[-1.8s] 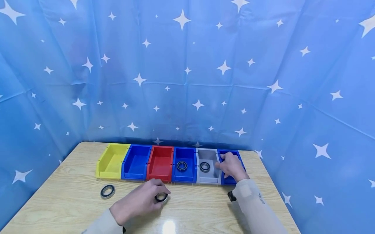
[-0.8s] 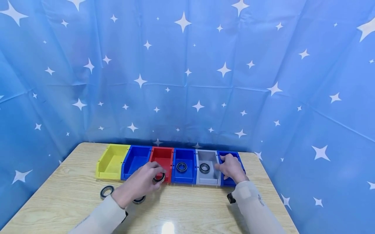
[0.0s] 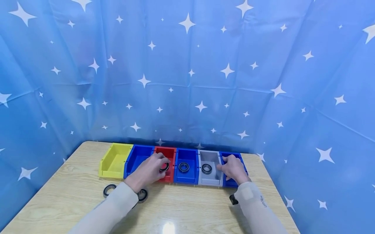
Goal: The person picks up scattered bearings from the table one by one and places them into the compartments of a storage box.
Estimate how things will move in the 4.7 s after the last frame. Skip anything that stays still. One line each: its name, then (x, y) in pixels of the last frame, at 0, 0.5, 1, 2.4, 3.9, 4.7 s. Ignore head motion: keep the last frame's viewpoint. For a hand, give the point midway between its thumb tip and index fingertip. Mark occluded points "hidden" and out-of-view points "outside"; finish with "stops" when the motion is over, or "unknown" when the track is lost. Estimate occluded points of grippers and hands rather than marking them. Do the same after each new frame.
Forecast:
black and silver ring bearing: (141, 196) (141, 196) (141, 196) (141, 196) (141, 194) (141, 186)
left hand: (172, 169) (174, 168) (174, 168) (162, 183) (151, 199) (151, 190)

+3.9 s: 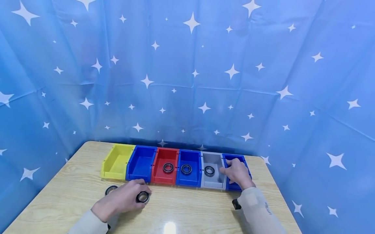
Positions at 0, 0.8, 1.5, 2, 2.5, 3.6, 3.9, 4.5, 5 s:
black and silver ring bearing: (142, 197) (143, 189) (139, 175) (139, 168) (141, 166) (145, 165) stops
left hand: (153, 201) (153, 193) (148, 178) (148, 170) (149, 168) (153, 168) (153, 167) (151, 168) (147, 172)

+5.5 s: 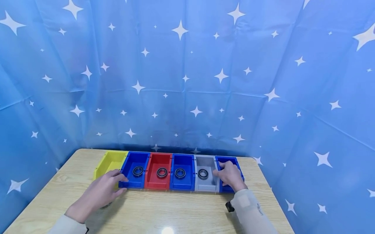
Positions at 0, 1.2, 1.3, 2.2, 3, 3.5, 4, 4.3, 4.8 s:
black and silver ring bearing: hidden (106, 200) (105, 199) (105, 200) (104, 196) (104, 186) (107, 177) (108, 174) (110, 171)
left hand: (132, 188) (119, 201) (119, 201) (117, 201) (116, 197) (116, 187) (118, 178) (118, 175) (119, 171)

